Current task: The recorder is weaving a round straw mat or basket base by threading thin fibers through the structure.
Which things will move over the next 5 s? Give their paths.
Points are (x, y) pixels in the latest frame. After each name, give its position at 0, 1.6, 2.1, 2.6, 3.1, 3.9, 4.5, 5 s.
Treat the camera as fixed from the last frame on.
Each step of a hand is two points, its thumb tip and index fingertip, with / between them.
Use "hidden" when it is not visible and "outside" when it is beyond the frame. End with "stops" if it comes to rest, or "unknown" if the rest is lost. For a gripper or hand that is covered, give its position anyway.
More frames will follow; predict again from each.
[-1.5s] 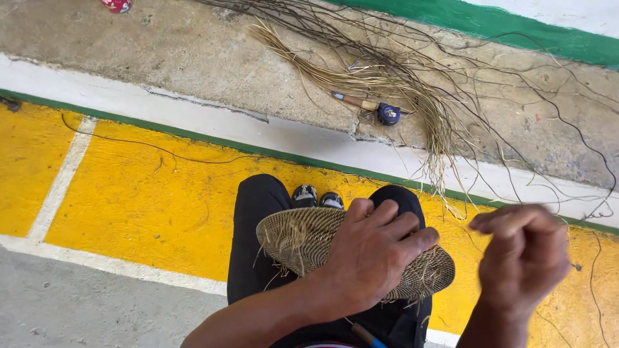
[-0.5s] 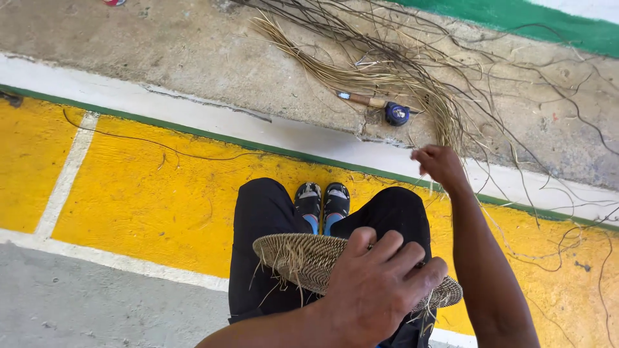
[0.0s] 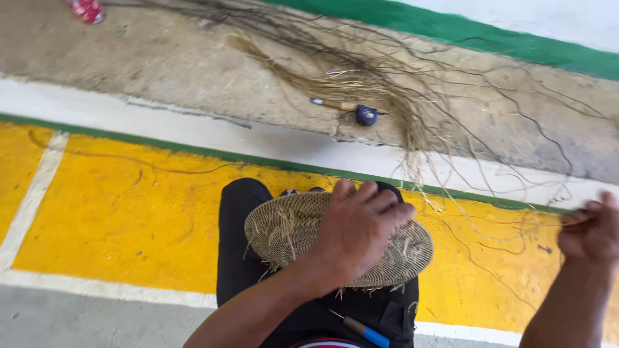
round woven straw basket base: (338, 240) (335, 241) (341, 255) (339, 255) (341, 251) (337, 253) (337, 260) (329, 245)
long thin straw fiber strand: (503, 237) (384, 174) (398, 197) (411, 215) (426, 234) (416, 238) (443, 268) (417, 207)
left hand: (394, 225)/(413, 210) (392, 165)/(379, 175) (406, 222)/(388, 219) (407, 232)/(395, 224) (413, 216)/(401, 210) (413, 223)/(408, 217) (414, 224)/(406, 222) (391, 208)/(394, 204)
right hand: (600, 204)/(592, 204) (431, 287)/(428, 284) (422, 182)/(415, 172) (460, 195)/(452, 192) (463, 247)/(470, 233) (415, 250)/(431, 256) (407, 240)/(419, 239) (409, 228)/(417, 223)

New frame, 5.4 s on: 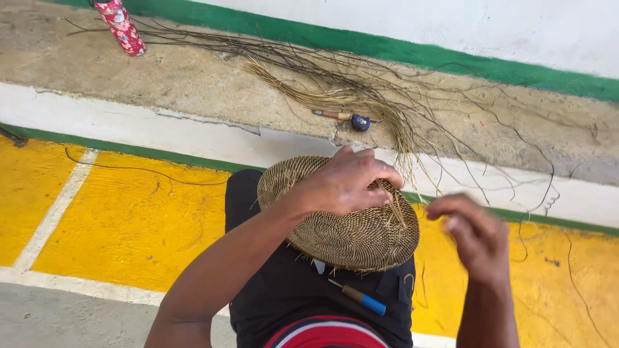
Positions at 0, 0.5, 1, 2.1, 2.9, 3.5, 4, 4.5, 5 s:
round woven straw basket base: (339, 214) (347, 222) (346, 219) (330, 188) (335, 189) (331, 189) (333, 192) stops
long thin straw fiber strand: (397, 208) (393, 229) (396, 205) (389, 107) (395, 162) (396, 155) (398, 149) (384, 183) (389, 187)
left hand: (390, 195)/(397, 187) (373, 220)/(414, 188) (408, 195)/(380, 195) (368, 133)/(371, 135) (368, 177)/(378, 178) (376, 175)/(384, 177) (379, 181)/(375, 180) (376, 188)/(377, 174) (381, 184)/(375, 183)
right hand: (430, 217)/(428, 202) (395, 204)/(388, 196) (410, 161)/(408, 164) outside (480, 60)/(458, 75) unknown

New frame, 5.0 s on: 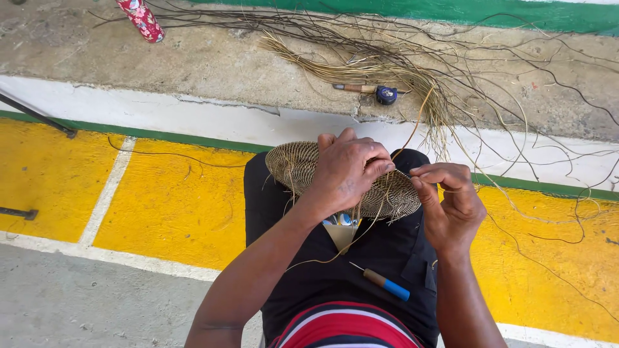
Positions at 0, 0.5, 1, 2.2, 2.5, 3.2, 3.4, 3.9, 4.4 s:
long thin straw fiber strand: (401, 174) (394, 171) (390, 182) (386, 190) (407, 184) (388, 222) (382, 225) (455, 224) (388, 137)
left hand: (393, 171)/(386, 169) (386, 174)/(390, 160) (379, 174)/(392, 156) (382, 169)/(391, 163) (378, 164)/(390, 159) (376, 171)/(389, 163) (374, 178)/(397, 166) (374, 179)/(396, 165) (378, 173)/(392, 159)
right hand: (414, 181)/(429, 178) (395, 182)/(402, 180) (395, 177)/(403, 167) (401, 118)/(395, 120) (414, 173)/(408, 182) (410, 199)/(406, 204) (396, 166)/(385, 161) (407, 101)/(402, 104) (397, 175)/(398, 164)

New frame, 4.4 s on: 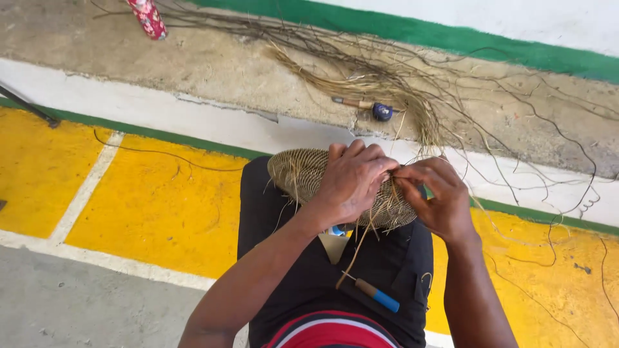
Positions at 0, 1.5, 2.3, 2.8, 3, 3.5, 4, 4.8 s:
round woven straw basket base: (343, 189) (351, 192) (351, 180) (344, 176) (340, 180) (350, 188) (321, 117) (292, 127)
small wooden-handled knife: (352, 102) (352, 102) (352, 102) (352, 102) (352, 102) (352, 102) (352, 102) (366, 105)
long thin straw fiber strand: (395, 145) (395, 148) (374, 51) (453, 162) (472, 193) (460, 169) (249, 59) (221, 142)
left hand: (383, 179)/(397, 166) (383, 181)/(398, 181) (378, 176)/(396, 171) (405, 164)/(396, 158) (408, 160)/(399, 156) (392, 175)/(388, 163) (290, 109)/(282, 116) (260, 140)/(259, 127)
right hand: (400, 182)/(403, 171) (410, 86)/(403, 108) (384, 77)/(394, 93) outside/(599, 25) (519, 143)/(502, 140) (475, 178)/(468, 175) (432, 180)/(431, 182) (368, 119)/(365, 113)

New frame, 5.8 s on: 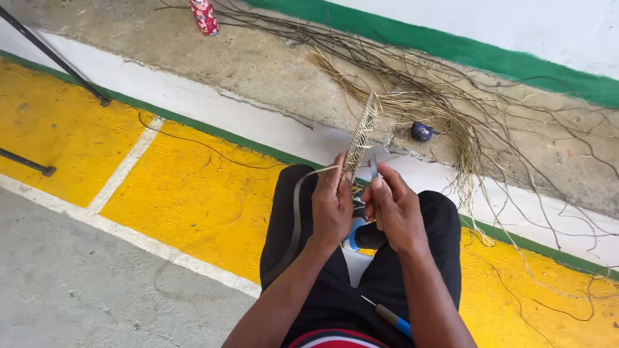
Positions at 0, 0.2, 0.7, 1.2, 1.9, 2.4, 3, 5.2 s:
round woven straw basket base: (358, 145) (364, 151) (364, 181) (376, 185) (377, 199) (350, 185) (325, 196) (397, 200)
small wooden-handled knife: (376, 184) (376, 187) (418, 236) (385, 218) (379, 224) (498, 209) (405, 141) (446, 135)
long thin straw fiber strand: (298, 193) (331, 211) (281, 191) (284, 206) (261, 195) (238, 204) (200, 154) hidden
left hand: (348, 174)/(343, 150) (355, 186)/(354, 162) (348, 186)/(344, 163) (359, 203)/(356, 180) (354, 202)/(349, 179) (318, 193)/(315, 170) (279, 207)/(282, 187) (455, 172)/(463, 170)
right hand: (376, 181)/(368, 166) (376, 188)/(375, 171) (418, 240)/(409, 229) (373, 218)/(379, 191) (372, 226)/(371, 203) (495, 212)/(502, 197) (404, 151)/(401, 138) outside

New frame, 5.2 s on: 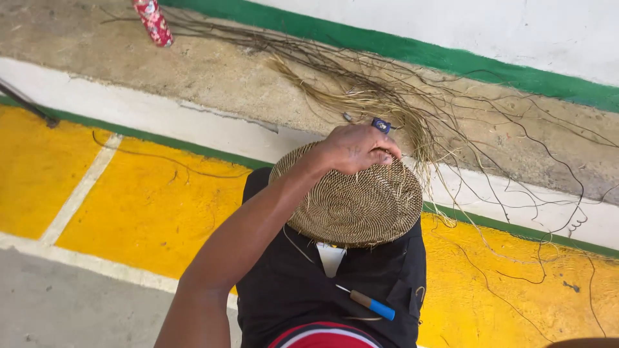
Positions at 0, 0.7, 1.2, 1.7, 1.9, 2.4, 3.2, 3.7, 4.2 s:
round woven straw basket base: (346, 193) (346, 204) (343, 203) (334, 201) (336, 204) (344, 215) (342, 209) (351, 210) (349, 211)
long thin straw fiber strand: hidden (401, 186) (401, 189) (385, 190) (385, 192) (436, 242) (387, 254) (448, 162) (412, 197)
left hand: (393, 161)/(400, 159) (384, 178)/(391, 173) (382, 177)/(389, 175) (381, 185)/(389, 166) (380, 186)/(365, 174) (386, 224)/(377, 209) (381, 218)/(385, 206) (405, 208)/(405, 203) (399, 211)/(400, 212)
right hand: (616, 172)/(609, 168) (423, 206)/(433, 204) (408, 197)/(419, 197) (387, 190)/(398, 188) (384, 192)/(394, 190) (398, 218)/(391, 217) (403, 203)/(391, 191) (500, 102)/(483, 109) (433, 163)/(432, 164)

